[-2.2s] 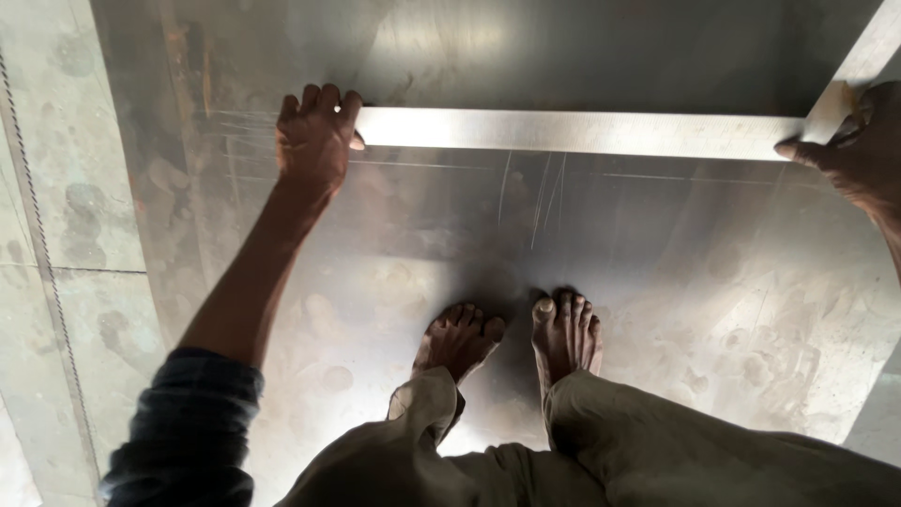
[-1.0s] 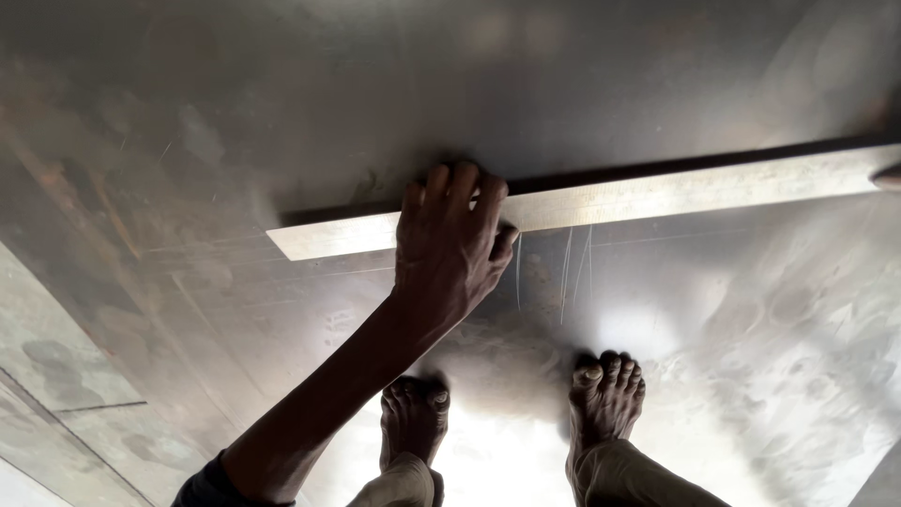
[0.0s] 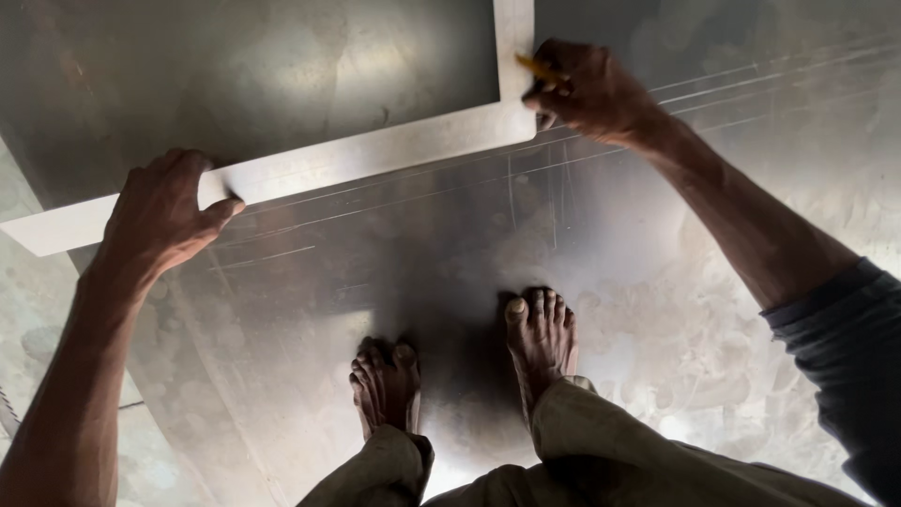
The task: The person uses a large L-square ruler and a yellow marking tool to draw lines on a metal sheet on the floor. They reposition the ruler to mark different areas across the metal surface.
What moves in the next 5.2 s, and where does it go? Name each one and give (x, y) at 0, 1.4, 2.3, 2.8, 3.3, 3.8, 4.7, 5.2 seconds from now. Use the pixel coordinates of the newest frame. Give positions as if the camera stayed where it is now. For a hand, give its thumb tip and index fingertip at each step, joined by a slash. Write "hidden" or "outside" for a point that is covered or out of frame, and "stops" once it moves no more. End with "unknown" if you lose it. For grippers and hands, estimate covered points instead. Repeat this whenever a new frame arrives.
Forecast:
steel L-square ruler: (373, 154) (360, 170) (361, 165) (357, 172) (337, 172) (337, 177) (99, 239) (136, 229)
yellow marking tool: (538, 69) (505, 102) (500, 104) (296, 229) (275, 220) (510, 116) (268, 162) (281, 164)
left hand: (244, 204)/(219, 173) (227, 224)/(204, 194) (164, 239)/(135, 212) (172, 237)/(145, 217) (167, 230)/(143, 210) (177, 235)/(147, 209) outside (22, 284)/outside
right hand: (534, 90)/(538, 81) (502, 137)/(519, 100) (489, 140)/(507, 99) (294, 245)/(287, 224) (280, 234)/(273, 217) (483, 157)/(508, 123) (264, 190)/(288, 181) (281, 198)/(307, 179)

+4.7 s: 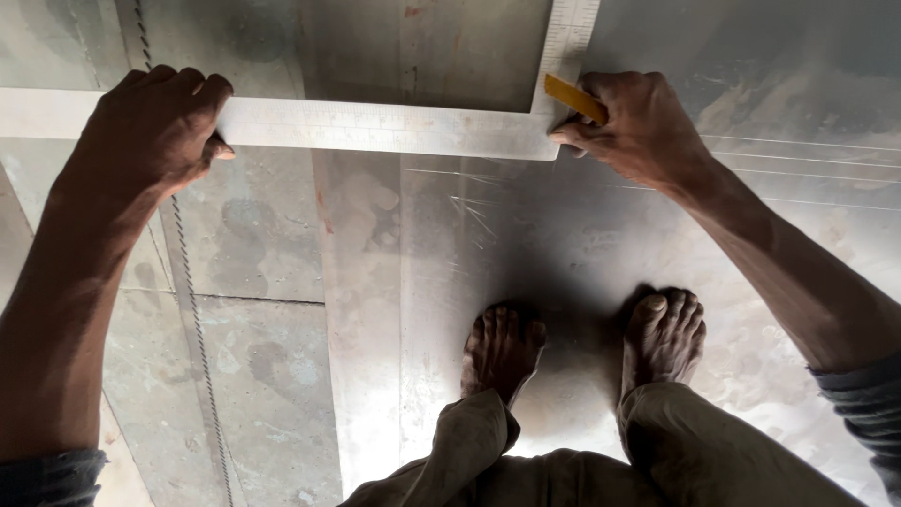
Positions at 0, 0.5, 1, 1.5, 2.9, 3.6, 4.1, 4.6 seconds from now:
steel L-square ruler: (366, 127) (395, 125) (403, 126) (405, 126) (405, 125) (399, 131) (419, 126) (423, 125)
yellow marking tool: (574, 97) (583, 103) (590, 104) (588, 107) (583, 106) (581, 119) (610, 109) (615, 103)
left hand: (226, 153)/(204, 110) (247, 145)/(228, 96) (352, 150)/(344, 91) (355, 135)/(344, 96) (354, 132)/(337, 106) (290, 120)/(281, 102) (319, 132)/(296, 92) (323, 134)/(301, 90)
right hand: (556, 128)/(583, 126) (562, 142)/(603, 130) (564, 143)/(599, 125) (561, 138)/(591, 118) (558, 136)/(590, 104) (562, 143)/(587, 109) (581, 128)/(606, 108) (590, 129)/(612, 115)

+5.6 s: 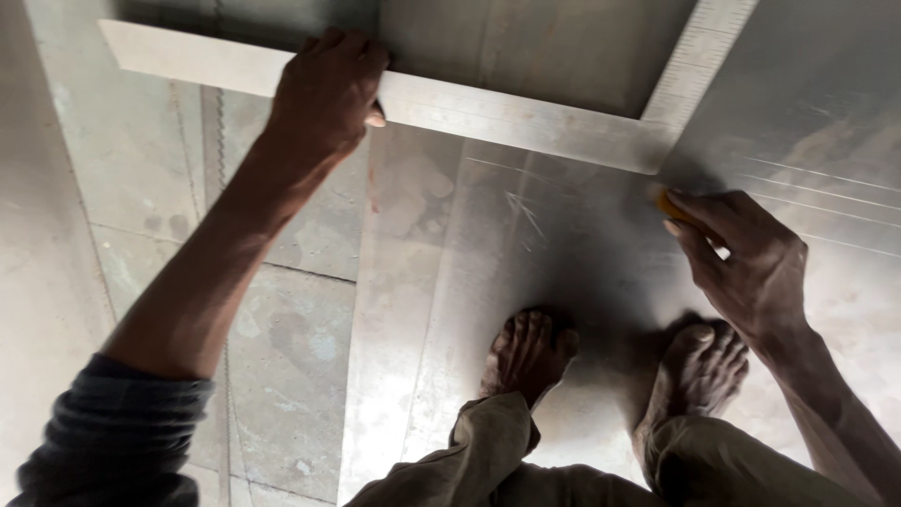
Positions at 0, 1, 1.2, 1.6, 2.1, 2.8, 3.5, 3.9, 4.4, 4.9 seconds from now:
steel L-square ruler: (486, 115) (452, 105) (463, 107) (480, 117) (484, 112) (437, 220) (449, 227) (447, 231) (441, 228) (439, 231)
yellow marking tool: (679, 211) (695, 189) (699, 184) (706, 119) (698, 97) (717, 224) (690, 189) (679, 159) (680, 145) (660, 186)
left hand: (379, 100)/(374, 61) (380, 115)/(367, 58) (382, 107)/(375, 59) (376, 87)/(373, 66) (382, 91)/(382, 59) (294, 211)/(291, 167) (300, 201)/(302, 190) stops
right hand: (670, 222)/(672, 200) (626, 288)/(651, 295) (705, 204)/(693, 182) (657, 156)/(704, 108) (647, 149)/(692, 119) (712, 236)/(715, 208) (693, 220)/(703, 171) (684, 217)/(688, 158) (691, 224)/(691, 167) (669, 249)/(669, 189)

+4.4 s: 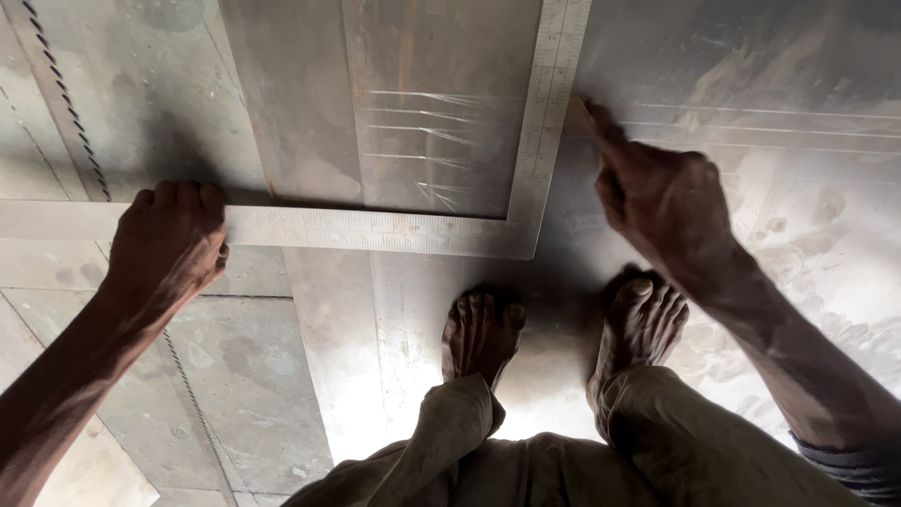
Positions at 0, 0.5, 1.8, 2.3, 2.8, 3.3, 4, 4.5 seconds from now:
steel L-square ruler: (366, 230) (365, 232) (359, 228) (393, 255) (391, 269) (470, 194) (595, 211) (592, 206)
yellow marking tool: (581, 108) (570, 155) (537, 261) (775, 252) (633, 201) (484, 339) (679, 216) (668, 208)
left hand: (205, 227)/(195, 214) (205, 227)/(195, 216) (208, 231)/(199, 210) (315, 391)/(276, 358) (322, 391)/(288, 373) (324, 306)/(320, 285) (474, 231)/(477, 180) (470, 227)/(472, 178)
right hand: (606, 190)/(594, 131) (589, 219)/(577, 157) (580, 283)/(548, 235) (777, 275)/(777, 263) (639, 217)/(644, 207) (508, 348)/(498, 323) (660, 230)/(678, 194) (654, 231)/(671, 194)

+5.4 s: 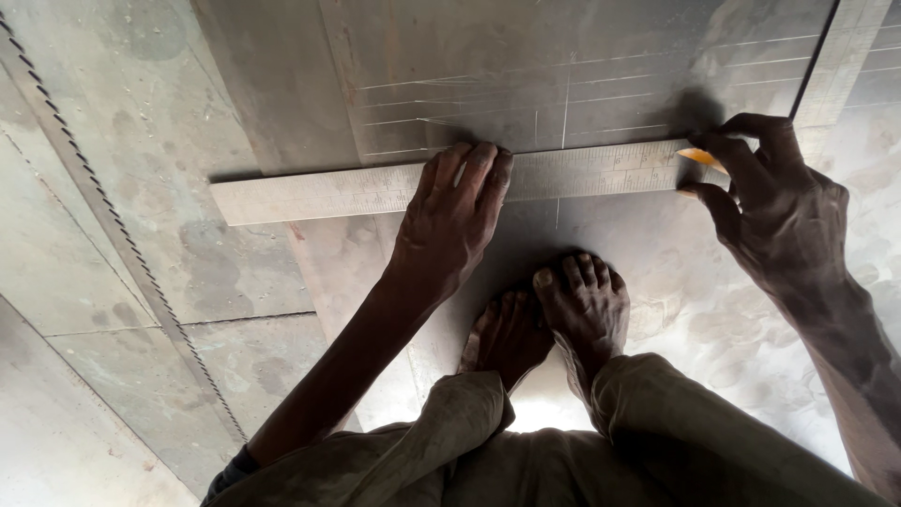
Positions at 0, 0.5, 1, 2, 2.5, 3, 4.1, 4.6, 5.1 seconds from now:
steel L-square ruler: (612, 169) (613, 170) (608, 172) (588, 175) (578, 186) (597, 209) outside outside outside
yellow marking tool: (698, 156) (694, 161) (693, 162) (614, 151) (543, 164) (789, 299) outside outside outside
left hand: (490, 200)/(503, 153) (494, 203)/(544, 165) (507, 212)/(543, 165) (509, 216)/(550, 172) (515, 214)/(559, 175) (328, 278)/(358, 226) (743, 135)/(732, 108) outside/(892, 193) outside
right hand: (688, 192)/(704, 148) (688, 193)/(698, 147) (685, 193)/(697, 149) (628, 140)/(611, 146) (613, 160)/(594, 158) (792, 304)/(796, 284) outside outside outside

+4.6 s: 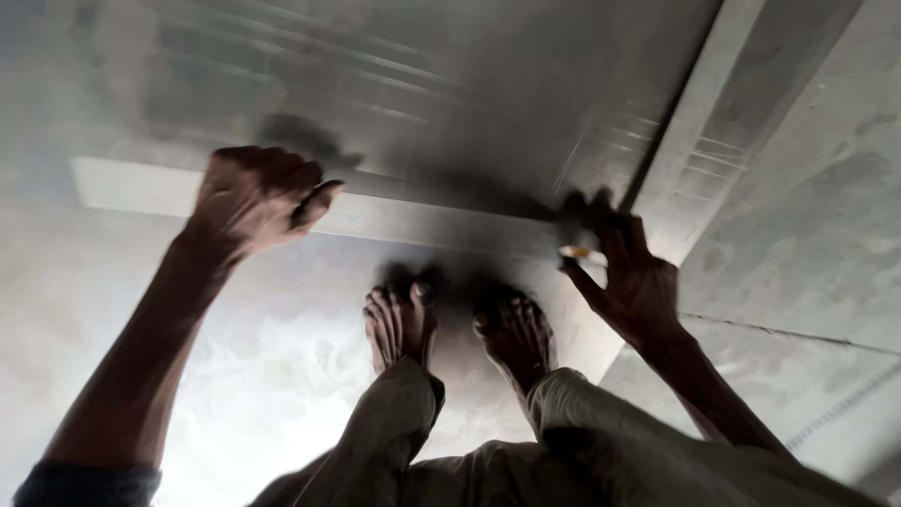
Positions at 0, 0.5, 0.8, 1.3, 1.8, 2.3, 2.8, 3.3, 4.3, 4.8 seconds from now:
steel L-square ruler: (465, 228) (564, 198) (562, 194) (559, 193) (561, 193) (575, 199) (583, 200) (562, 197) (567, 190) (575, 200)
yellow marking tool: (579, 253) (658, 228) (660, 224) (662, 220) (658, 223) (663, 225) (674, 225) (815, 215) (604, 181) (565, 170)
left hand: (330, 175)/(295, 185) (477, 198)/(476, 144) (502, 206)/(516, 158) (511, 190)/(515, 159) (495, 196)/(525, 163) (492, 188)/(542, 177) (490, 199)/(534, 176) (490, 213)/(544, 179) (509, 212)/(548, 177) (518, 212)/(552, 176)
right hand: (564, 265)/(596, 215) (637, 253)/(664, 211) (644, 241)/(659, 199) (643, 236)/(655, 190) (637, 238)/(652, 196) (643, 235)/(655, 196) (645, 234)/(659, 191) (783, 225)/(803, 211) (649, 193)/(604, 175) (626, 195)/(582, 171)

